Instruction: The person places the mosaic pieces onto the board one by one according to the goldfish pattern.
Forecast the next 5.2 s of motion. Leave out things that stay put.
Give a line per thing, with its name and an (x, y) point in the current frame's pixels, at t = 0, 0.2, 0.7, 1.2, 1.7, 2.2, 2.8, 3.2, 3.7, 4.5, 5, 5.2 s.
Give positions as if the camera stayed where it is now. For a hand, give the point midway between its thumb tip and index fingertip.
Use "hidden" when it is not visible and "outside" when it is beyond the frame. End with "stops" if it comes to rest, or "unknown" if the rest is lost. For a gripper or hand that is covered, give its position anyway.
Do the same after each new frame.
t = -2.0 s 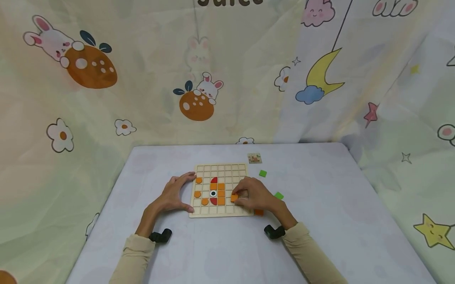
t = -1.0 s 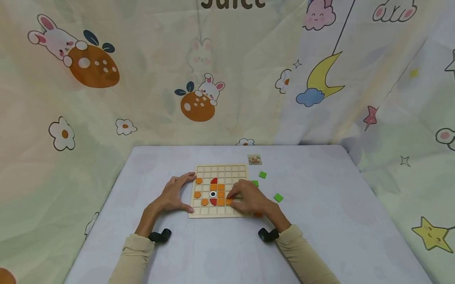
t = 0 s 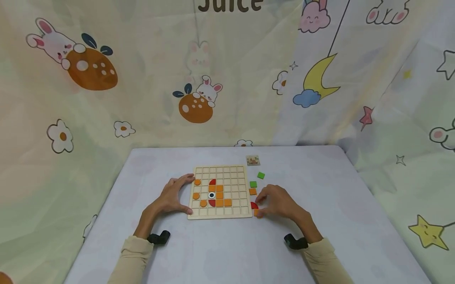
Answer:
orange square tile: (257, 213) (257, 212) (258, 213) (253, 204) (238, 194) (231, 194) stops
right hand: (258, 212) (260, 216) (261, 215) (256, 207) (240, 196) (232, 196) (232, 195) (229, 195) (247, 188) (258, 193) stops

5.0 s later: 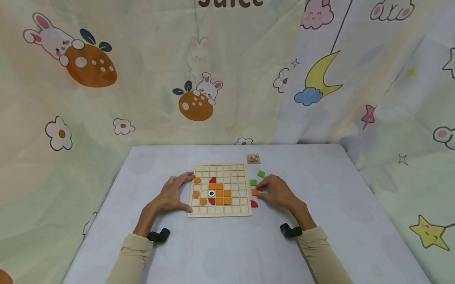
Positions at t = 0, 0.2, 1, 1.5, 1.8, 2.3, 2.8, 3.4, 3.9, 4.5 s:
orange square tile: (255, 192) (255, 192) (248, 187) (240, 185) (234, 186) (230, 186) stops
right hand: (259, 194) (259, 194) (250, 189) (243, 187) (237, 187) (233, 188) (232, 187) (229, 187) (228, 185) (248, 192)

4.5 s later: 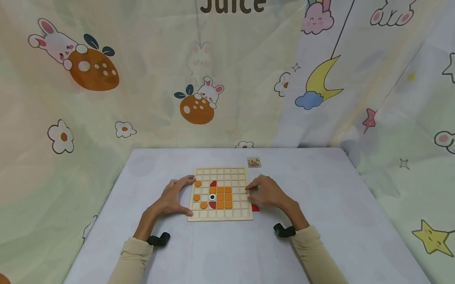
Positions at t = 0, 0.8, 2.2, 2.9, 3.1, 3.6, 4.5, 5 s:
red quarter-circle tile: (255, 208) (255, 205) (239, 205) (237, 204) stops
right hand: (249, 195) (255, 207) (239, 207) (238, 205) (236, 205) (239, 198) (263, 182) (264, 178)

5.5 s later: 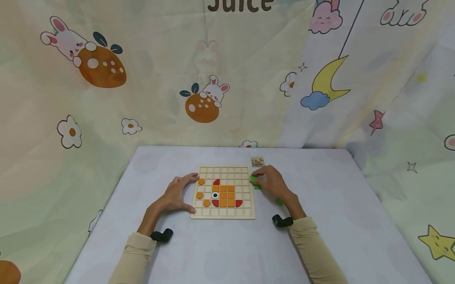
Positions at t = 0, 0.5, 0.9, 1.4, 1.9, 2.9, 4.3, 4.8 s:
green square tile: (257, 187) (257, 187) (257, 187) (257, 187) (257, 187) (253, 179) (239, 181) (239, 182)
right hand: (254, 180) (249, 183) (249, 182) (246, 183) (254, 181) (254, 181) (239, 182) (258, 185)

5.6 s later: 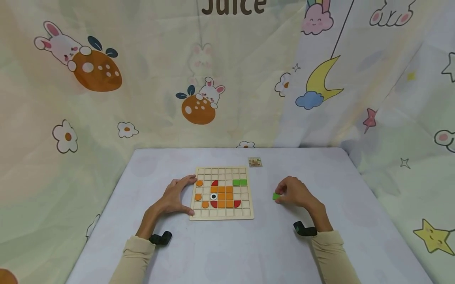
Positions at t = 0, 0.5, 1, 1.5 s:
green square tile: (277, 196) (263, 182) (242, 174) (239, 176)
right hand: (279, 200) (265, 183) (243, 175) (240, 176)

